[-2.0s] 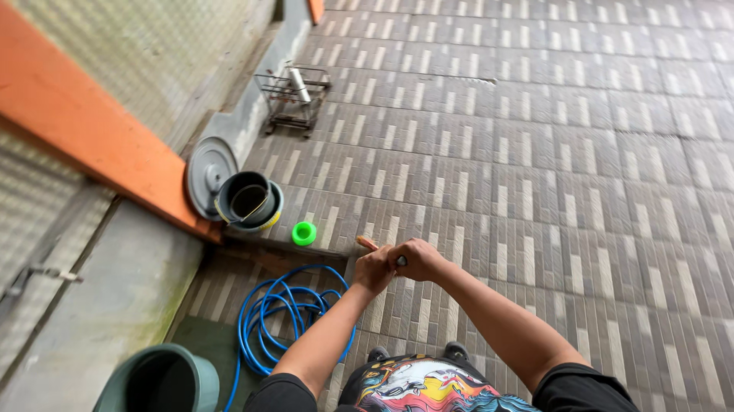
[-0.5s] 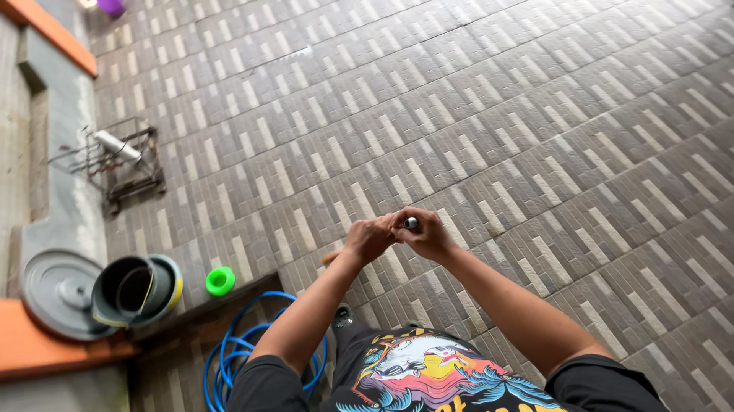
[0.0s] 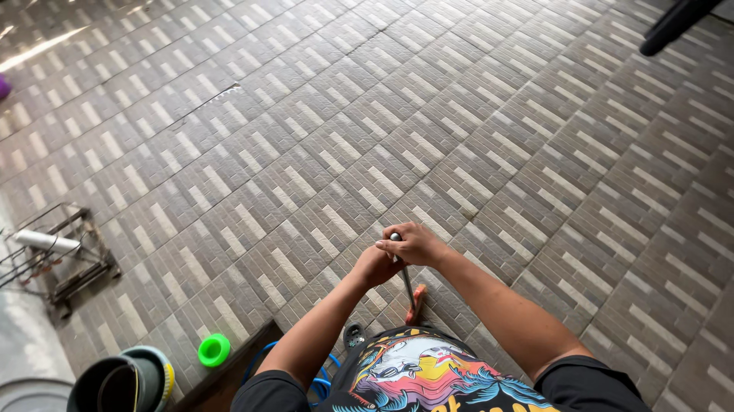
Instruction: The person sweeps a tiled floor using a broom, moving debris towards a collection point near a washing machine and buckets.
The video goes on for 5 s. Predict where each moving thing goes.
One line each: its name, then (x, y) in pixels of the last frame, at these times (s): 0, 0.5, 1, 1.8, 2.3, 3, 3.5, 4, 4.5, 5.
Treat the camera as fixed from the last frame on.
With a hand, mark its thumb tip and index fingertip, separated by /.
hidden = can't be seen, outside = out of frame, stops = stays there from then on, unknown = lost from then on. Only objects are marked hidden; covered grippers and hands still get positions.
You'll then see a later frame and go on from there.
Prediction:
broom with orange bristles and silver handle: (414, 304) (324, 249) (394, 280) (395, 195) (489, 240) (459, 144) (490, 177) (438, 113) (495, 146) (481, 104)
left hand: (408, 263)/(399, 256) (375, 253)/(380, 246) (418, 253)/(413, 255) (450, 224)/(456, 221) (474, 221)/(475, 221) (480, 173)/(484, 173) (482, 165)/(485, 163) (454, 152)/(462, 151) (486, 145)/(488, 147) (492, 135)/(495, 134)
right hand: (379, 245)/(391, 252) (364, 249)/(367, 256) (399, 232)/(404, 237) (451, 216)/(454, 225) (479, 181)/(479, 191) (486, 146)/(487, 157) (476, 121)/(476, 131) (455, 123)/(464, 135) (497, 82)/(498, 98) (500, 105)/(500, 118)

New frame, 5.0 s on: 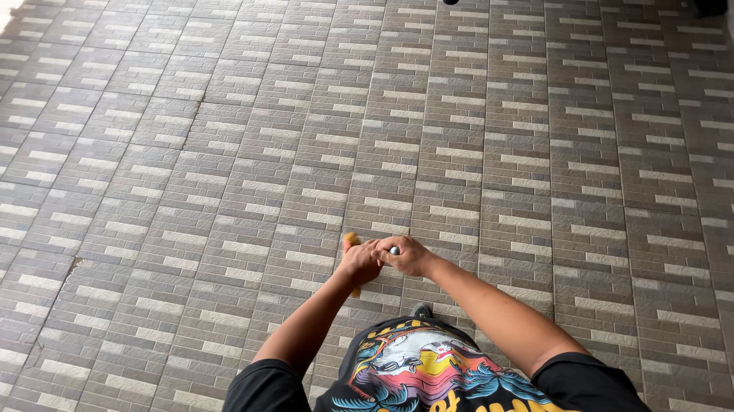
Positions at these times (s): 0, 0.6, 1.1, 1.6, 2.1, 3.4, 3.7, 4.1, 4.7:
broom with orange bristles and silver handle: (351, 244) (404, 213) (392, 199) (331, 176) (417, 198) (423, 128) (366, 99) (370, 87) (426, 103)
left hand: (383, 257)/(385, 249) (417, 229)/(418, 224) (404, 222)/(409, 213) (384, 188)/(391, 180) (388, 178)/(389, 178) (411, 118)/(412, 118) (401, 113)/(404, 107) (418, 95)/(422, 89) (426, 94)/(423, 97)
right hand: (374, 256)/(382, 263) (410, 223)/(416, 227) (395, 210)/(406, 217) (378, 175)/(385, 182) (358, 145)/(373, 156) (385, 80)/(399, 93) (396, 92)/(401, 102) (417, 68)/(423, 80) (415, 58)/(425, 70)

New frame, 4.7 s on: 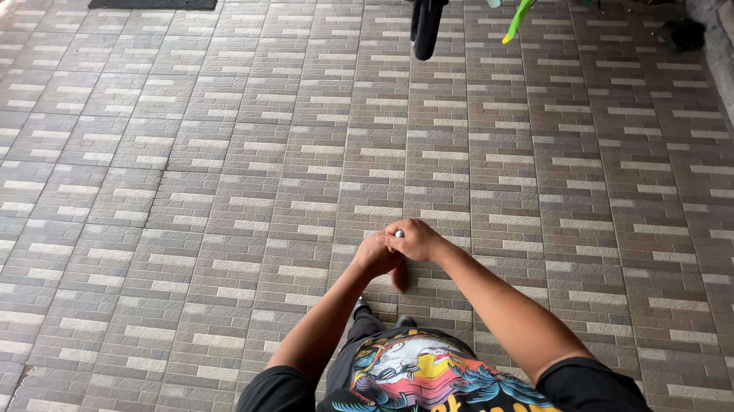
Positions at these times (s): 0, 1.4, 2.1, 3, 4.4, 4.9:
broom with orange bristles and silver handle: (397, 276) (320, 172) (360, 173) (332, 112) (385, 90) (347, 50)
left hand: (398, 249)/(395, 250) (354, 188)/(358, 179) (369, 159)/(375, 151) (393, 117)/(398, 111) (386, 91)/(389, 91) (367, 77)/(374, 72)
right hand: (379, 239)/(392, 248) (339, 174)/(346, 183) (347, 135)/(356, 142) (394, 99)/(400, 107) (371, 38)/(382, 49) (357, 38)/(365, 51)

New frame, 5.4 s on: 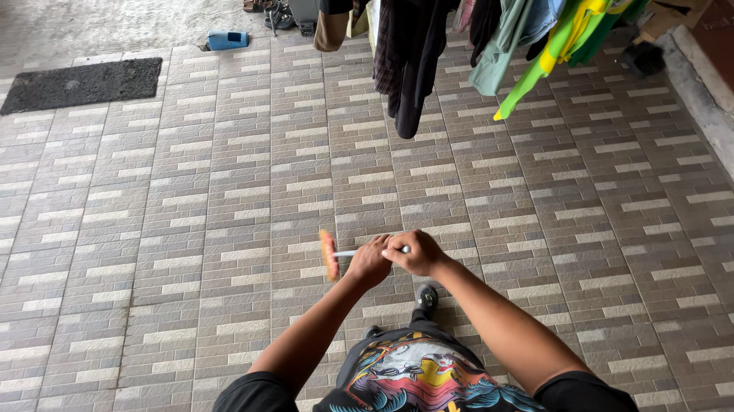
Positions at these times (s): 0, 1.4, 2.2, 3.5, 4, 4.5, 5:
broom with orange bristles and silver handle: (331, 254) (429, 192) (337, 156) (325, 101) (387, 91) (318, 73) (381, 56)
left hand: (389, 254)/(395, 245) (428, 172)/(432, 165) (391, 161)/(395, 153) (365, 109)/(372, 98) (378, 92)/(382, 87) (369, 79)/(374, 71) (368, 60)/(368, 62)
right hand: (386, 253)/(397, 257) (427, 147)/(436, 153) (392, 147)/(400, 153) (356, 85)/(363, 92) (359, 51)/(370, 59) (367, 62)/(377, 68) (347, 20)/(356, 27)

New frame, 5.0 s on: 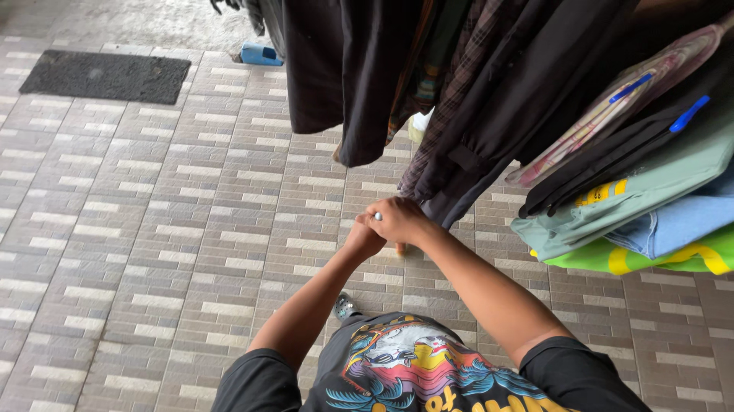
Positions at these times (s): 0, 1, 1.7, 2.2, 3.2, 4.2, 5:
broom with orange bristles and silver handle: (400, 247) (233, 183) (258, 202) (211, 163) (157, 171) (195, 278) (180, 220)
left hand: (386, 228)/(386, 226) (280, 180)/(287, 173) (264, 172)/(262, 169) (246, 145)/(249, 138) (170, 186)/(167, 182) (107, 256)/(101, 257) (171, 254)/(165, 260)
right hand: (361, 219)/(372, 222) (257, 161)/(269, 169) (229, 155)/(246, 159) (220, 125)/(226, 127) (120, 174)/(143, 172) (77, 251)/(89, 252) (167, 248)/(170, 251)

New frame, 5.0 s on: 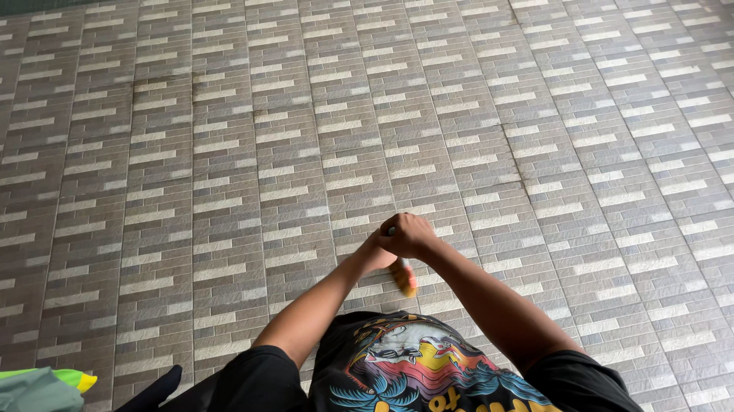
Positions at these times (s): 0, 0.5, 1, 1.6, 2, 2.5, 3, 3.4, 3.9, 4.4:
broom with orange bristles and silver handle: (404, 276) (352, 244) (299, 194) (365, 198) (245, 170) (365, 156) (373, 123) (308, 122) (422, 108) (324, 54)
left hand: (403, 242)/(408, 236) (380, 209)/(381, 208) (344, 197)/(343, 197) (346, 174)/(347, 179) (326, 157)/(328, 146) (368, 138)/(368, 142) (377, 98)/(378, 98) (362, 113)/(366, 110) (395, 104)/(396, 100) (360, 55)/(365, 56)
right hand: (380, 239)/(384, 239) (361, 203)/(367, 200) (314, 186)/(323, 187) (314, 158)/(322, 162) (310, 148)/(315, 150) (344, 121)/(351, 125) (365, 73)/(370, 80) (357, 92)/(361, 98) (373, 83)/(377, 86) (352, 32)/(358, 38)

